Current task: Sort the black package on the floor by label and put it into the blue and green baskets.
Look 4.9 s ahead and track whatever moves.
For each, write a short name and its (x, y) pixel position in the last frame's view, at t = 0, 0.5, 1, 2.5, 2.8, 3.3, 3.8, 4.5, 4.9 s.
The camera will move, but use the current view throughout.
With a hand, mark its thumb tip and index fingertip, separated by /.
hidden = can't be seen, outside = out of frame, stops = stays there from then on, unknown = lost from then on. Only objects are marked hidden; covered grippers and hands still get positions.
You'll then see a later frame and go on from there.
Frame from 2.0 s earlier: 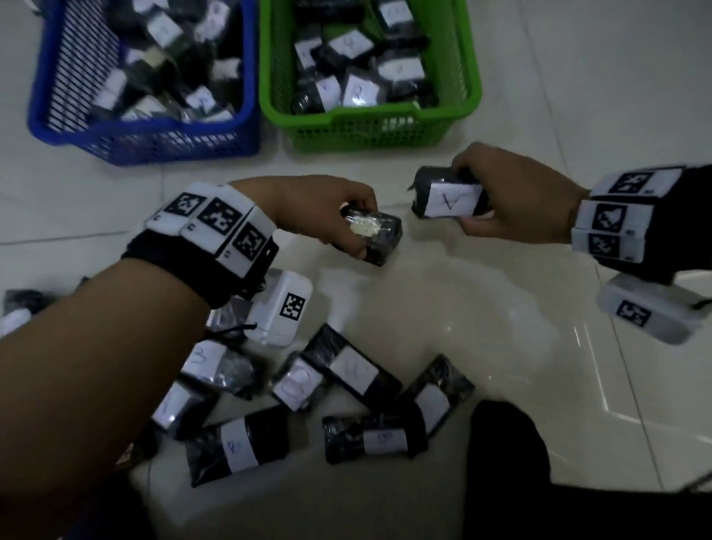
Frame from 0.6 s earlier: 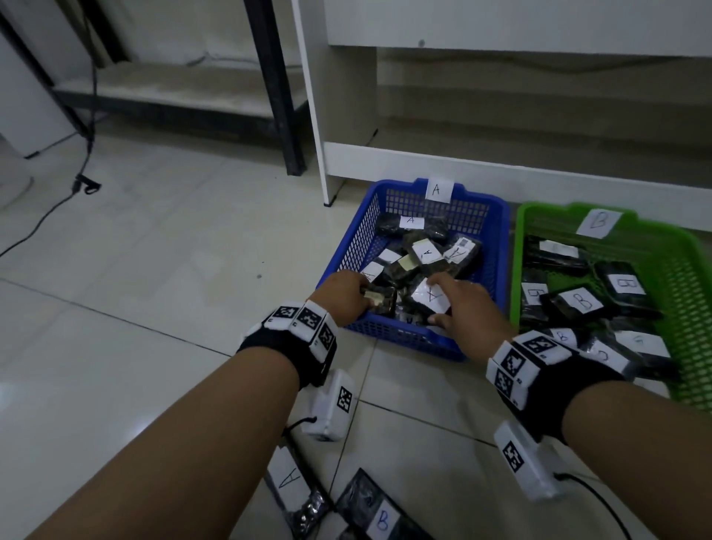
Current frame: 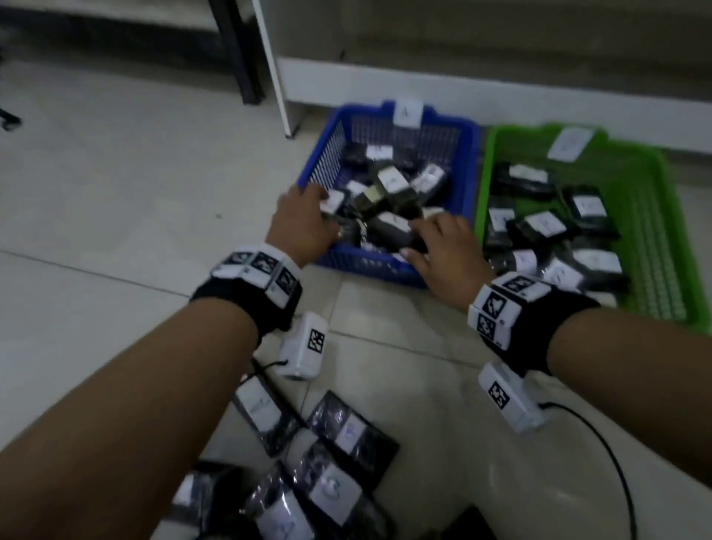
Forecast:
short black package labeled B: hidden (380, 463) (421, 444) (537, 204) (543, 211) stops
long black package with white label: outside outside (506, 527) (585, 214) (588, 209) stops
shiny black package labeled B: (336, 490) (336, 490) (336, 490) (336, 490) (336, 490) (336, 490) (351, 497) (393, 416) (486, 265)
small black package with red B: outside outside outside outside outside outside outside (454, 438) (589, 243)
left hand: (333, 223)/(323, 204) (368, 469)/(378, 421) (394, 429)/(419, 411) (524, 217)/(510, 208) (526, 236)/(521, 204) (443, 300)/(459, 302) (342, 531)/(358, 456) (380, 454)/(371, 393) (467, 294)/(452, 262)
right hand: (402, 247)/(411, 229) outside/(447, 478) outside/(485, 464) (609, 229)/(614, 219) (599, 238)/(611, 216) (464, 341)/(452, 302) outside/(389, 479) (460, 448)/(450, 429) (593, 250)/(599, 222)

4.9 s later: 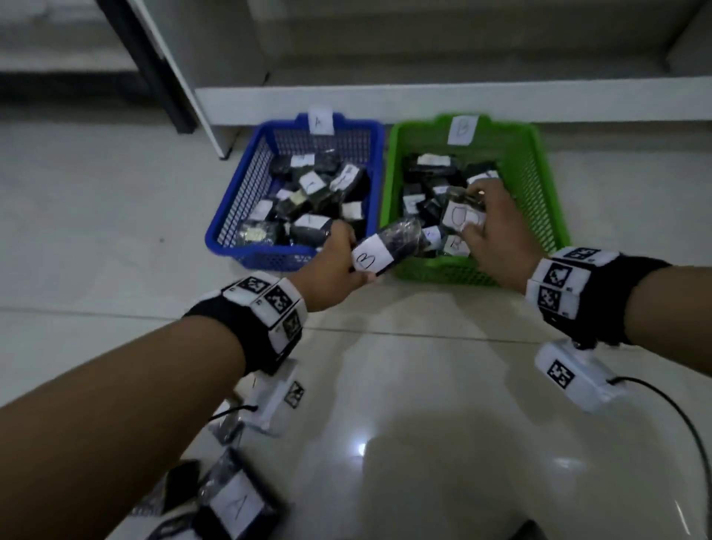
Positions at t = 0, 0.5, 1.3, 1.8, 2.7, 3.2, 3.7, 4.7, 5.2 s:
shiny black package labeled B: (386, 247) (424, 202) (420, 210) stops
small black package with red B: (463, 215) (492, 211) (477, 222) (484, 221) stops
black package with blue B: outside outside outside outside (461, 478) (405, 217) (465, 199) (456, 206) (456, 206)
flat black package with faint label: outside outside outside outside (523, 477) (502, 217) (524, 210) (515, 230) (511, 240)
left hand: (372, 274)/(353, 249) (420, 214)/(402, 184) (417, 250)/(418, 221) (415, 468)/(423, 432) (440, 507)/(461, 458) (405, 249)/(381, 199) (459, 225)/(453, 200) (452, 232)/(455, 189) (202, 367)/(228, 330)
right hand: (464, 221)/(465, 196) (506, 213)/(502, 183) (484, 224)/(486, 217) (453, 452)/(438, 414) (534, 485)/(525, 467) (506, 240)/(519, 212) (541, 226)/(550, 202) (498, 236)/(500, 224) (274, 342)/(266, 332)

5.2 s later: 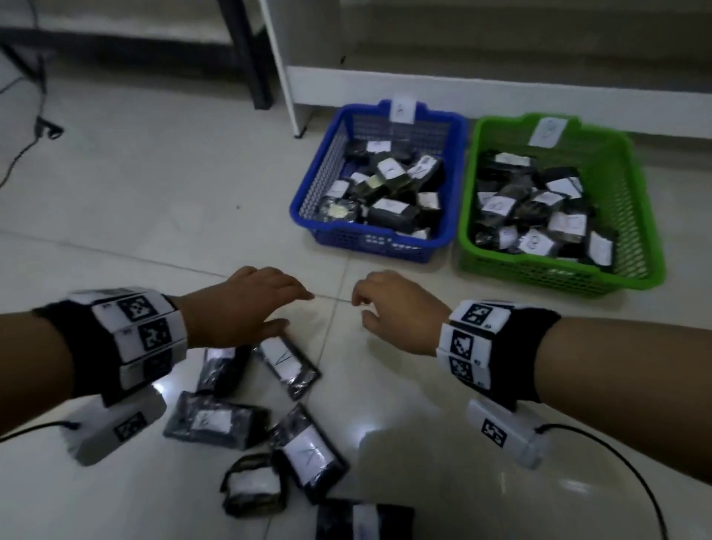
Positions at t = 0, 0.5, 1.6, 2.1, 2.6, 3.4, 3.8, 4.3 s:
shiny black package labeled A: (222, 365) (221, 355) (349, 151) (353, 171) (355, 161) hidden hidden (357, 161)
flat black package with long A label: (285, 362) (276, 355) (430, 162) (423, 173) (425, 177) stops
long shiny black package labeled B: (216, 421) (216, 421) (216, 421) (216, 421) (216, 421) (216, 421) (227, 406) (293, 297)
wide black package with red A: (307, 452) (307, 452) (307, 452) (307, 452) (307, 452) (307, 452) (311, 453) (364, 329)
left hand: (294, 322)/(317, 293) (215, 367)/(251, 307) (346, 161)/(323, 155) (351, 183)/(326, 169) (353, 175)/(347, 159) (177, 461)/(218, 390) (195, 415)/(209, 386) (261, 314)/(268, 280)
right hand: (364, 310)/(353, 300) (275, 382)/(299, 340) (450, 176)/(441, 163) (429, 189)/(434, 161) (426, 190)/(435, 186) (291, 464)/(269, 386) (312, 477)/(292, 410) (359, 328)/(360, 307)

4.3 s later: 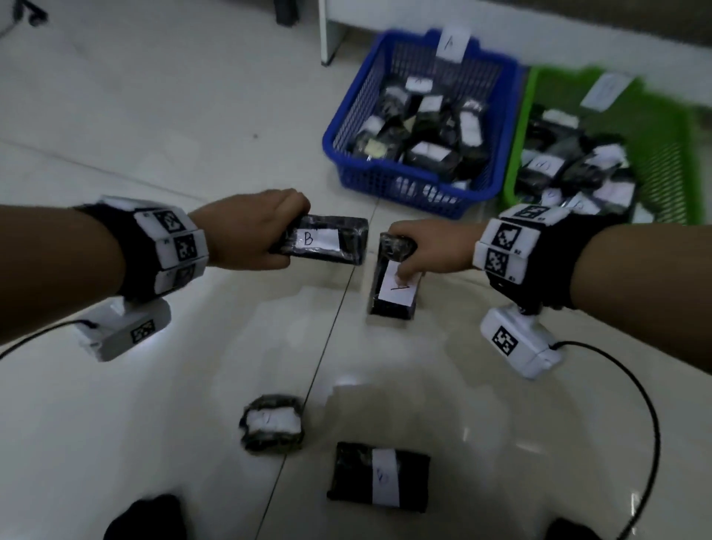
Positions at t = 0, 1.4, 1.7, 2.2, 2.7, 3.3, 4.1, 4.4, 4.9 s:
long shiny black package labeled B: (323, 239) (563, 208) (560, 203) stops
wide black package with red A: (396, 279) (685, 130) (638, 80) (425, 133) (413, 130) stops
small crumpled black package labeled B: (273, 423) (273, 423) (273, 423) (273, 423) (273, 423) (273, 423) (342, 325) (454, 144) (604, 102)
black package with white band labeled B: (380, 477) (380, 477) (380, 477) (380, 477) (380, 477) (380, 477) (400, 331) (552, 141) outside
left hand: (286, 254)/(296, 218) (549, 196)/(547, 178) (520, 159)/(523, 140) (389, 200)/(403, 165) (385, 178)/(398, 172) (346, 358)/(347, 327) (332, 346)/(344, 301) (444, 174)/(442, 118) (592, 121)/(613, 68)
right hand: (390, 278)/(394, 257) (700, 125)/outside (647, 83)/(687, 35) (435, 131)/(466, 113) (430, 150)/(425, 153) (379, 354)/(369, 325) (417, 365)/(393, 308) (554, 182)/(565, 113) outside

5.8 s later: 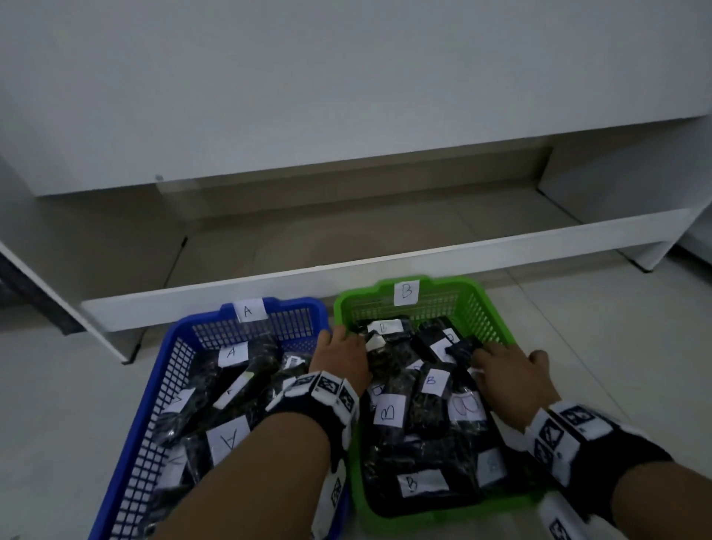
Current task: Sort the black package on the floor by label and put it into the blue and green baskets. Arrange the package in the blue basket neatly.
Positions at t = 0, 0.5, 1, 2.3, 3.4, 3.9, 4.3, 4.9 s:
shiny black package labeled A: (181, 405) (181, 405) (181, 405) hidden hidden (210, 345) (262, 339) (262, 339)
long black package labeled A: (234, 355) (234, 355) (234, 355) (204, 345) (185, 344) (163, 343) (138, 341) (138, 341)
long black package with yellowish A label: (235, 390) (235, 390) (235, 390) (235, 390) (235, 390) (235, 390) (235, 390) (248, 403)
left hand: (369, 364)/(358, 337) (263, 338)/(267, 322) (167, 361)/(176, 349) (236, 324)/(225, 312) (206, 404)/(220, 354) (213, 327)/(196, 326) (239, 385)/(232, 388) (249, 417)/(234, 414)
right hand: (477, 372)/(474, 366) (363, 336)/(369, 328) (261, 335)/(271, 326) (263, 324)/(269, 324) (246, 350)/(260, 333) (216, 333)/(226, 339) (280, 340)/(274, 321) (278, 341)/(277, 322)

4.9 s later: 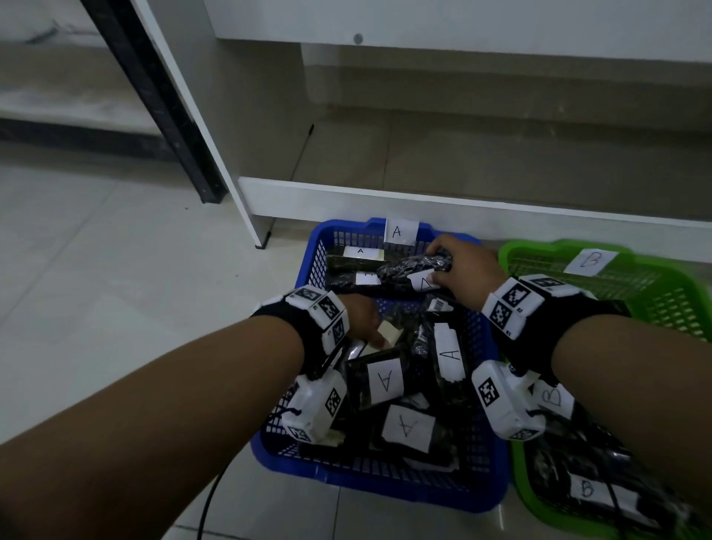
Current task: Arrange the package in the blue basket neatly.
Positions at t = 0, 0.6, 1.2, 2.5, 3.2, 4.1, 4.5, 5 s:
shiny black package labeled A: (416, 271) (376, 291) (359, 306) (357, 318) stops
long black package with yellowish A label: (390, 332) (405, 341) (387, 344) (421, 317) (388, 265) (374, 275) (380, 274) (362, 275)
plastic-wrapped black package labeled A: (438, 306) (438, 306) (438, 306) (438, 306) (438, 306) (425, 332) (431, 295) (456, 266)
left hand: (385, 343)/(369, 334) (385, 354)/(401, 330) (343, 316)/(351, 311) (367, 284)/(379, 257) (349, 315)/(361, 287) (339, 319)/(367, 264) (341, 317)/(366, 270) (417, 331)/(421, 299)
right hand: (430, 276)/(430, 255) (402, 286)/(401, 272) (384, 293)/(390, 301) (447, 286)/(440, 283) (413, 258)/(420, 249) (429, 323)/(424, 302) (449, 279)/(447, 269) (463, 250)/(478, 259)

